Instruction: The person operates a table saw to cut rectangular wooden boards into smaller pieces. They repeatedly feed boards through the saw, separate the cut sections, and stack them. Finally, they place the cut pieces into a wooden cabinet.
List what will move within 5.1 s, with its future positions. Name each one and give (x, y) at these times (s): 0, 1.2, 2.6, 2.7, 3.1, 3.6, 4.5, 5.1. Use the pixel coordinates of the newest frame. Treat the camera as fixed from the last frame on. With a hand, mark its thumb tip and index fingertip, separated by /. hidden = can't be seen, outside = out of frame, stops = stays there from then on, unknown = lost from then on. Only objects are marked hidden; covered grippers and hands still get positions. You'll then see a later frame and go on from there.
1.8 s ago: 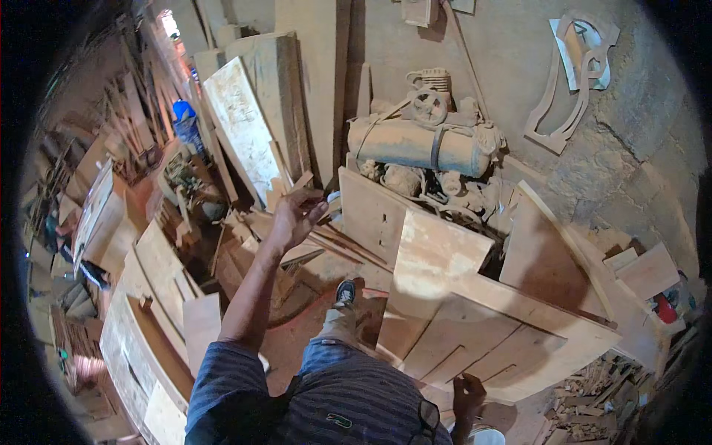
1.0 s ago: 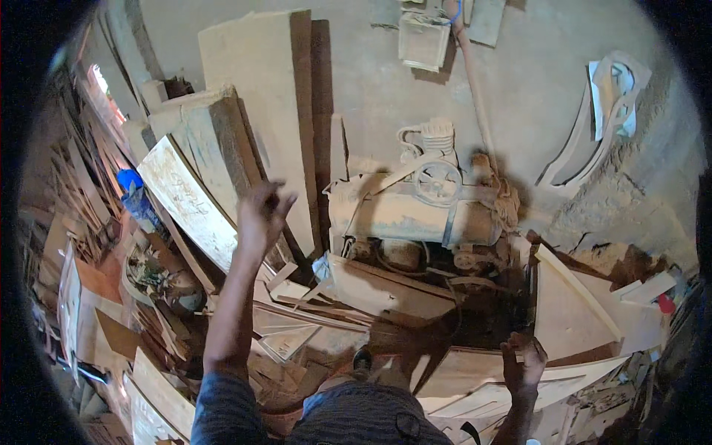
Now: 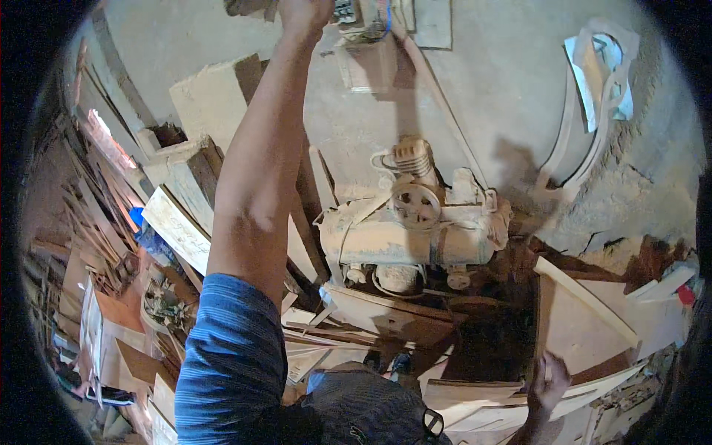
left hand: outside (288, 360)/(282, 358) (279, 351)/(275, 349) (280, 341)/(275, 337) (262, 161)/(259, 158) outside outside outside/(344, 2)
right hand: (539, 363)/(544, 357) (395, 30)/(401, 33) (394, 30)/(398, 33) (398, 28)/(404, 34) (393, 31)/(396, 37) (387, 36)/(388, 35) (380, 31)/(383, 36) (419, 34)/(427, 35)

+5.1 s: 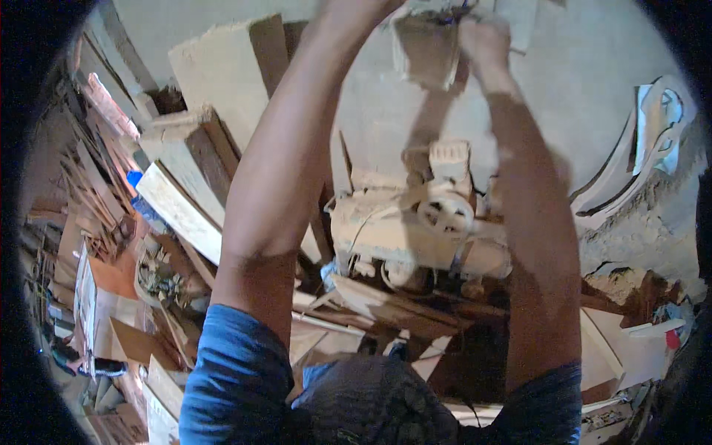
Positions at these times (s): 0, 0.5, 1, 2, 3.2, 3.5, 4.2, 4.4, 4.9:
left hand: outside (307, 367)/(292, 366) (294, 389)/(287, 392) (295, 388)/(291, 395) (316, 327)/(312, 323) (355, 342)/(348, 342) (388, 367)/(381, 360) (412, 388)/(412, 381) (443, 427)/(444, 423)
right hand: (470, 19)/(477, 22) (446, 4)/(437, 5) (449, 4)/(445, 12) unknown

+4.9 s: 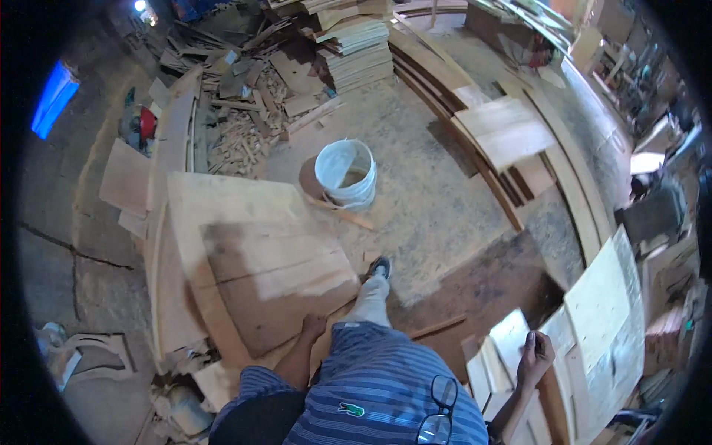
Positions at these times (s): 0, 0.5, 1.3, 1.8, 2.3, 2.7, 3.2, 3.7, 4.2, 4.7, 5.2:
pale plywood sheet with knots and pencil marks: (599, 304) (599, 304) (599, 304) (599, 304) (599, 304) (598, 312) (593, 314) (594, 318) (597, 322) (598, 329) (598, 333)
left hand: (323, 321)/(320, 322) (311, 253)/(309, 256) (491, 109)/(487, 110) (584, 146)/(582, 147) (652, 185)/(656, 188) (597, 244)/(611, 261) (597, 247)/(608, 266) (596, 253)/(607, 272) (599, 259)/(609, 277) (602, 266)/(612, 284) (604, 271)/(614, 287)
right hand: (531, 333)/(530, 334) (482, 246)/(487, 243) unknown

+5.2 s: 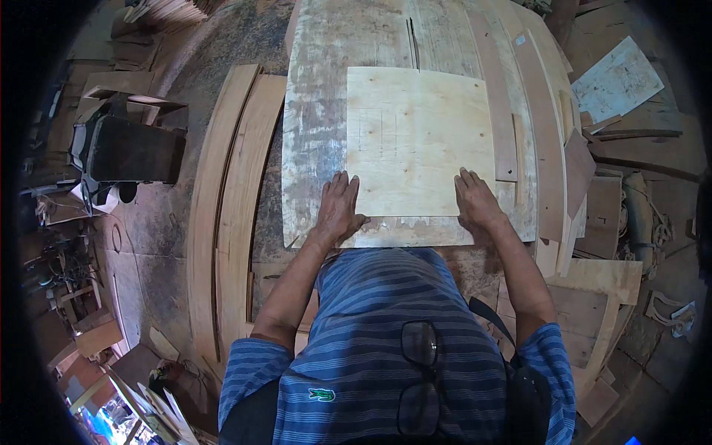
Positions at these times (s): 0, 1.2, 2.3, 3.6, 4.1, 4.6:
pale plywood sheet with knots and pencil marks: (419, 139) (418, 117) (415, 96) (412, 73) (409, 62) (406, 55)
right hand: (467, 209)/(461, 177) (468, 176)/(460, 151) (466, 146)/(457, 123) (460, 120)/(452, 98) (458, 103)/(451, 86) (458, 103)/(447, 76)

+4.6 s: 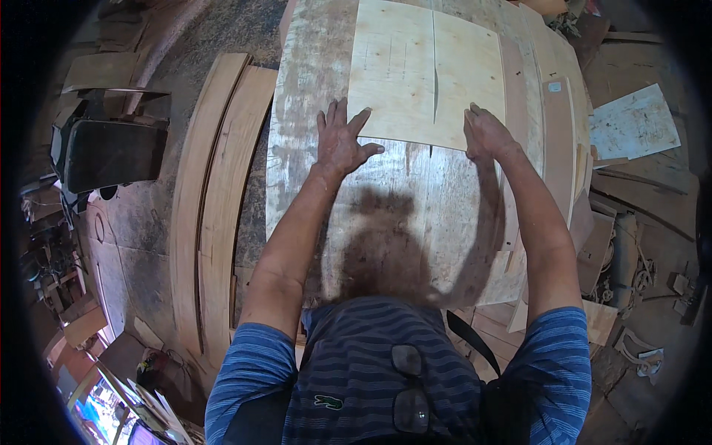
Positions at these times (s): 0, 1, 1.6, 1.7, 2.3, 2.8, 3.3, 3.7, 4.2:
pale plywood sheet with knots and pencil marks: (425, 71) (392, 56) (384, 40) (383, 37) (376, 34) (379, 33) (379, 33) (383, 31) (366, 26)
narrow pale plywood piece: hidden (466, 65) (465, 33) (465, 27) (458, 17) (484, 6) (560, 51) (600, 124) (592, 173)
left hand: (378, 143)/(367, 111) (380, 120)/(366, 91) (360, 100)/(347, 74) (359, 97)/(343, 72) (355, 89)/(334, 71) (358, 86)/(335, 71) (338, 77)/(311, 59) (405, 97)/(363, 62) (355, 79)/(316, 44)
right hand: (476, 149)/(471, 113) (475, 117)/(471, 95) (472, 75)/(473, 66) (471, 68)/(472, 59) (429, 24)/(445, 18) (481, 4)/outside (583, 59)/(587, 46) (625, 158)/(634, 148) (608, 223)/(621, 209)

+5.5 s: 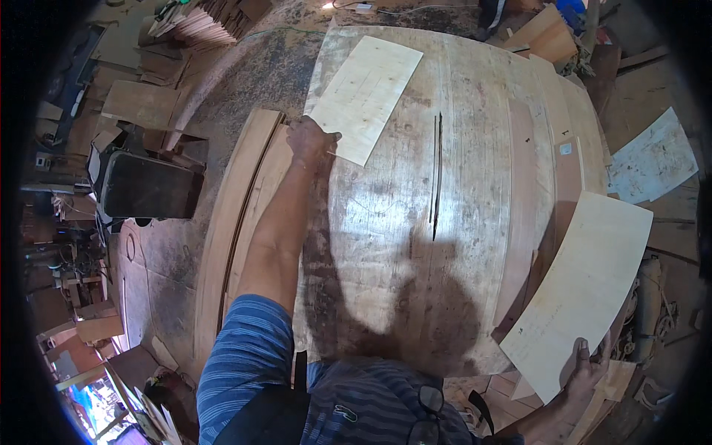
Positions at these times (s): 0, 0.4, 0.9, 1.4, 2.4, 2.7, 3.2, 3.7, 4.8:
pale plywood sheet with knots and pencil marks: (365, 96) (359, 91) (360, 89) (298, 145) (351, 311) (405, 324) (444, 328) (462, 317) (466, 315)
narrow pale plywood piece: (582, 293) (581, 305) (569, 315) (542, 315) (508, 401) (508, 406) (508, 414) (508, 416) (499, 422)
left hand: (344, 137)/(302, 116) (368, 147)/(339, 110) (327, 121)/(303, 111) (264, 194)/(264, 184) (314, 356)/(315, 346) (367, 367)/(365, 358) (417, 379)/(411, 351) (427, 363)/(428, 336) (442, 328)/(442, 318)
right hand: (586, 346)/(605, 328) (584, 357)/(604, 339) (570, 369)/(590, 350) (549, 363)/(567, 342) (507, 433)/(525, 420) (506, 436)/(523, 425) (503, 440)/(519, 430) (502, 442)/(518, 431) outside

